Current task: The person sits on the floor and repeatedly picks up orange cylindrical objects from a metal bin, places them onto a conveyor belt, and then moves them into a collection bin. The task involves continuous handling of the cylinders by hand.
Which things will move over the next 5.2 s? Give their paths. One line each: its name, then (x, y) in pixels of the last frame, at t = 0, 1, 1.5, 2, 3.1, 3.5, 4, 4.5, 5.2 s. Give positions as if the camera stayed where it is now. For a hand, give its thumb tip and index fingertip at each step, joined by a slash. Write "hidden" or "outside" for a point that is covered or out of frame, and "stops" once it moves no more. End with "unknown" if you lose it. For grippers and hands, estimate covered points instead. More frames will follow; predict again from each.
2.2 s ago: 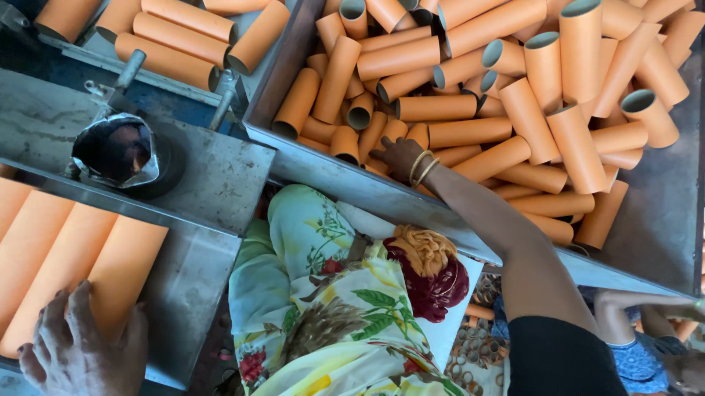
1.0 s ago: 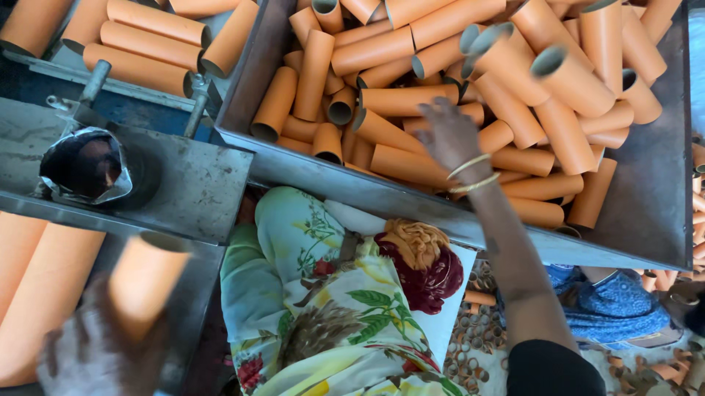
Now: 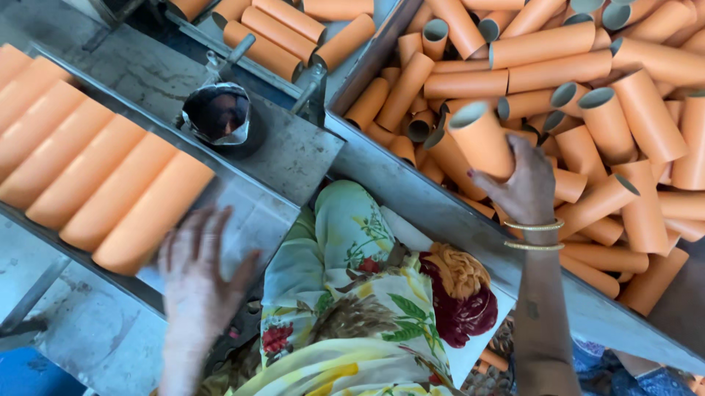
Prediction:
orange cardboard tube: (481, 140) (196, 207) (213, 176) (213, 176) (213, 176) (213, 176) (213, 176) (213, 176) hidden
orange cardboard tube: hidden (515, 177) (454, 150) (227, 207) (198, 193) stops
orange cardboard tube: hidden hidden hidden hidden (479, 174) (398, 258) (202, 215) (214, 184) (214, 184)
orange cardboard tube: hidden hidden hidden hidden (472, 245) (424, 307) (416, 247) (366, 286) (192, 214)
orange cardboard tube: hidden hidden hidden hidden hidden hidden (554, 190) (554, 190) (533, 200)
left hand: (259, 258)/(226, 209) (194, 244)/(159, 207) (313, 259)/(304, 205) (218, 249)/(185, 197) (310, 275)/(289, 203) (314, 303)/(300, 230) (185, 264)/(145, 220) (329, 320)/(324, 243) (187, 258)/(150, 229)
right hand: (469, 179)/(500, 144) (530, 204)/(551, 172) (458, 211)/(485, 164) (417, 134)/(417, 121) (494, 262)/(504, 200) (417, 327)/(393, 273) (421, 257)/(428, 220) (353, 317)/(344, 258) (510, 204)/(531, 187)

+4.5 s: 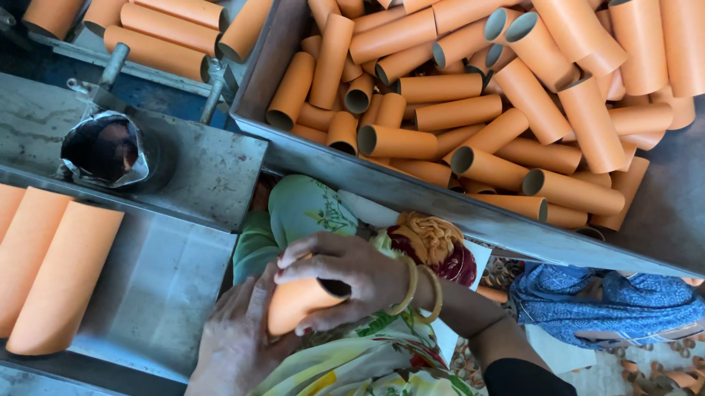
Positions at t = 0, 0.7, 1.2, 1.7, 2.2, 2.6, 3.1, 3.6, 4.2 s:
orange cardboard tube: (303, 303) (122, 256) (69, 270) (69, 270) (69, 270) (69, 270) hidden hidden hidden
orange cardboard tube: (487, 140) (488, 142) (493, 139) (260, 240) (123, 255) (68, 268) stops
orange cardboard tube: (398, 143) (398, 143) (398, 143) (398, 143) (405, 116) (360, 182) (159, 261) (130, 248) (2, 258)
orange cardboard tube: (574, 192) (574, 192) (574, 192) (574, 192) (574, 192) (574, 192) (574, 188) (518, 149) (212, 243)
left hand: (297, 327)/(269, 253) (140, 299)/(84, 283) (190, 283)/(134, 247) (246, 280)/(214, 227) (136, 293)/(83, 277) (284, 291)/(235, 238) (181, 289)/(117, 255) (179, 284)/(119, 257) (207, 294)/(156, 250)
right hand: (308, 329)/(283, 271) (469, 151)/(487, 127) (530, 120)/(522, 107) (344, 175)/(316, 161) (407, 135)/(409, 122) (417, 213)/(436, 206) (508, 184)/(530, 158) (522, 167)/(556, 133) (347, 124)/(337, 95)

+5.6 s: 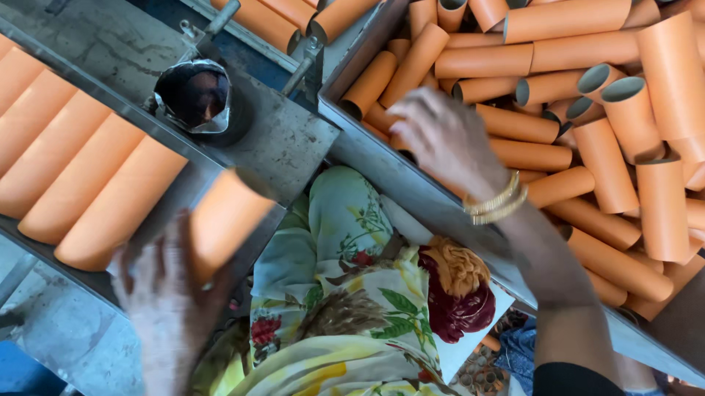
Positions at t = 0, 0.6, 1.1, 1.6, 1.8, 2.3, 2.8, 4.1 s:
orange cardboard tube: (229, 223) (172, 219) (148, 224) (54, 218) stops
orange cardboard tube: hidden (525, 132) (465, 91) (194, 176) (92, 243) (133, 230) (135, 221) outside
orange cardboard tube: hidden (531, 159) (455, 134) (226, 237) (165, 272) (186, 251) (184, 243) (60, 249)
left hand: (228, 265)/(181, 215) (177, 259)/(128, 233) (166, 261)/(113, 235) (121, 299)/(44, 276) (181, 295)/(88, 257) (204, 282)/(141, 230) (199, 278)/(136, 233) (243, 303)/(203, 245)
right hand: (398, 133)/(400, 120) (488, 145)/(493, 135) (518, 116)/(527, 105) (310, 165)/(306, 152) (232, 185)/(221, 170) (256, 190)/(239, 167) (481, 132)/(497, 91) (314, 301)/(328, 273)

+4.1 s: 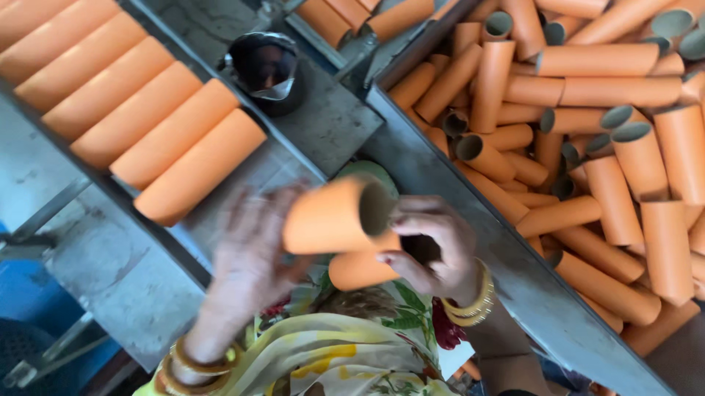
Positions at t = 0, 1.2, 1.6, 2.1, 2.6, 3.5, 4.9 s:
orange cardboard tube: (336, 217) (212, 163) (204, 154) (191, 143) stops
orange cardboard tube: (366, 264) (253, 178) (254, 174) (217, 171) stops
orange cardboard tube: hidden (511, 136) (536, 129) (363, 234) (267, 183) (227, 168) hidden
orange cardboard tube: hidden hidden hidden hidden (553, 213) (390, 290) (186, 163)
left hand: (305, 251)/(293, 184) (253, 220)/(225, 162) (263, 211)/(236, 157) (340, 271)/(356, 212) (258, 220)/(233, 172) (365, 285)/(370, 212) (346, 258)/(363, 205)
right hand: (386, 251)/(409, 224) (470, 147)/(479, 135) (578, 136)/(570, 119) (442, 229)/(427, 213) (505, 198)/(525, 175) (415, 296)/(410, 231) (441, 252)/(445, 196)

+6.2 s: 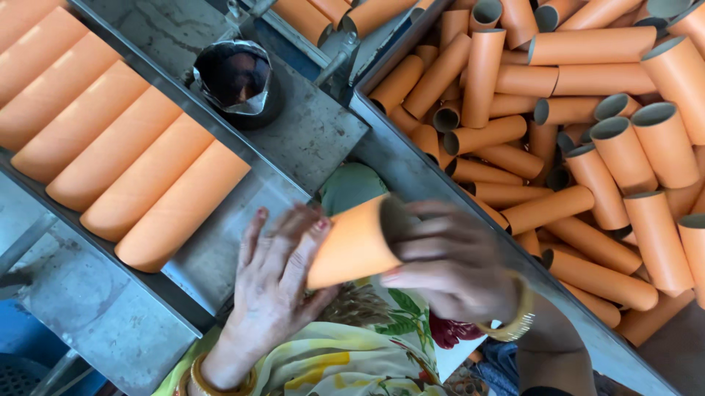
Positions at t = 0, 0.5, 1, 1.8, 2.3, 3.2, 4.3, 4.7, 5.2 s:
orange cardboard tube: (352, 242) (251, 217) (224, 229) outside stops
orange cardboard tube: hidden hidden hidden (505, 25) (235, 188) (176, 168) (156, 160) (152, 154) (150, 149)
orange cardboard tube: hidden hidden hidden (503, 104) outside (46, 289) (57, 271) (50, 256) (63, 244)
left hand: (335, 276)/(313, 215) (254, 257)/(219, 217) (255, 257)/(211, 224) (220, 259)/(171, 227) (197, 295)/(128, 258) (220, 238)/(147, 193) (199, 220)/(150, 187) (192, 211)/(142, 180) (190, 212)/(140, 180)
right hand: (402, 266)/(393, 263) (447, 59)/(459, 29) (463, 63)/(479, 29) (510, 86)/(522, 76) (310, 166)/(316, 158) (212, 128)/(213, 124) (196, 146)/(181, 120) (200, 190)/(177, 127) (202, 184)/(178, 122)

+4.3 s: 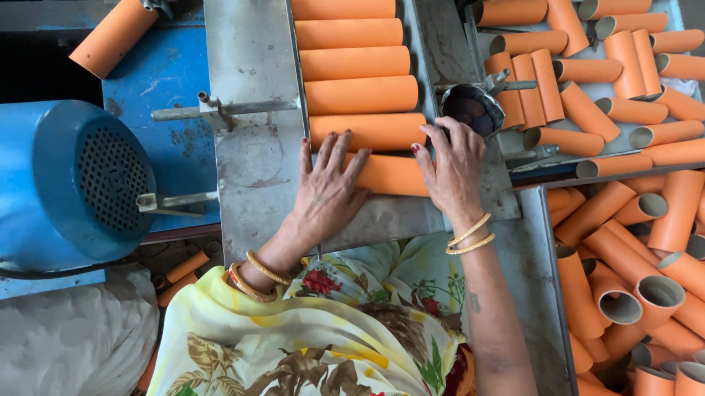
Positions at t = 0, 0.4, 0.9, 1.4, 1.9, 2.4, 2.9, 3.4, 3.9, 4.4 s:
orange cardboard tube: (367, 132) (367, 126) (368, 122) (363, 98) (363, 98) (377, 103) (396, 96) (345, 66) stops
orange cardboard tube: (386, 175) (383, 163) (392, 162) (390, 152) (436, 151) (440, 146) (438, 138) (378, 107) (350, 102) (350, 102)
orange cardboard tube: hidden hidden hidden hidden hidden (675, 307) (651, 302) (689, 325) (496, 164) (360, 112)
orange cardboard tube: hidden hidden hidden hidden hidden hidden (606, 299) (619, 299) (473, 205) (375, 148)
left hand: (367, 193)/(365, 148) (366, 183)/(363, 140) (364, 182)/(362, 139) (357, 166)/(356, 120) (355, 160)/(356, 118) (353, 160)/(352, 118) (357, 158)/(352, 117) (352, 156)/(348, 110) (371, 168)/(359, 120) (357, 173)/(358, 117)
right hand: (416, 148)/(424, 127) (387, 175)/(413, 127) (389, 172)/(414, 125) (399, 148)/(413, 115) (415, 153)/(430, 119) (603, 265)/(629, 243) (606, 314)/(618, 286) (656, 321)/(659, 314) (537, 219)/(546, 211) (418, 136)/(423, 107)

